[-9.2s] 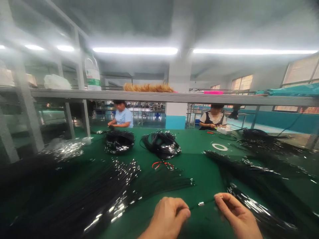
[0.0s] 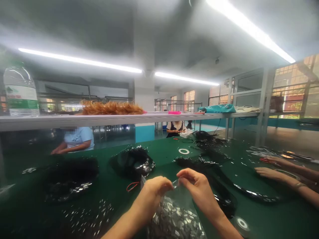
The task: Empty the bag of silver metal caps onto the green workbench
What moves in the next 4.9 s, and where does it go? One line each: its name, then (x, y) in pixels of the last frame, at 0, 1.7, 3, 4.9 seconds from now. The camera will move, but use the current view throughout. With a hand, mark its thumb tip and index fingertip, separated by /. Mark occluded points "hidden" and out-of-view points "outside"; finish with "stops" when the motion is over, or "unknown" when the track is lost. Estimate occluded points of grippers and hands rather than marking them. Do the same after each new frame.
clear plastic bag of silver metal caps: (172, 216) (177, 219) (168, 202) (170, 194)
left hand: (165, 188)/(173, 193) (167, 212)/(170, 209) (154, 170)/(154, 176) unknown
right hand: (180, 178)/(177, 179) (193, 201)/(190, 211) (178, 187)/(177, 192) (159, 200)/(160, 193)

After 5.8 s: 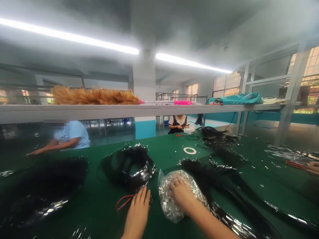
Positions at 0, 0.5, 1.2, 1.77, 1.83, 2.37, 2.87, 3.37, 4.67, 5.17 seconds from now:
clear plastic bag of silver metal caps: (179, 194) (180, 196) (174, 192) (178, 200) (179, 202) (174, 195) (171, 204) (173, 203) (176, 200) (174, 206)
left hand: (145, 207)/(150, 192) (167, 177)/(168, 178) (157, 184)/(161, 182) (168, 189)/(168, 192) (168, 190)/(168, 193) (164, 195)/(164, 197) (155, 184)/(154, 185) (161, 192)/(160, 191) unknown
right hand: (170, 193)/(167, 186) (189, 180)/(191, 181) (184, 173)/(179, 170) (181, 167)/(177, 161) (182, 172)/(179, 165) (197, 221)/(185, 211) (218, 236)/(207, 224) (191, 203)/(190, 198) (192, 188)/(189, 185) (192, 206)/(196, 202)

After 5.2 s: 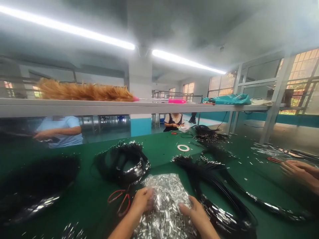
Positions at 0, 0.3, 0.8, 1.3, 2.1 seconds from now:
clear plastic bag of silver metal caps: (165, 199) (168, 194) (166, 200) (168, 201) (169, 192)
right hand: (182, 199)/(186, 195) (185, 186)/(184, 187) (189, 225)/(189, 197) (190, 229)/(187, 204) (196, 187)/(190, 182)

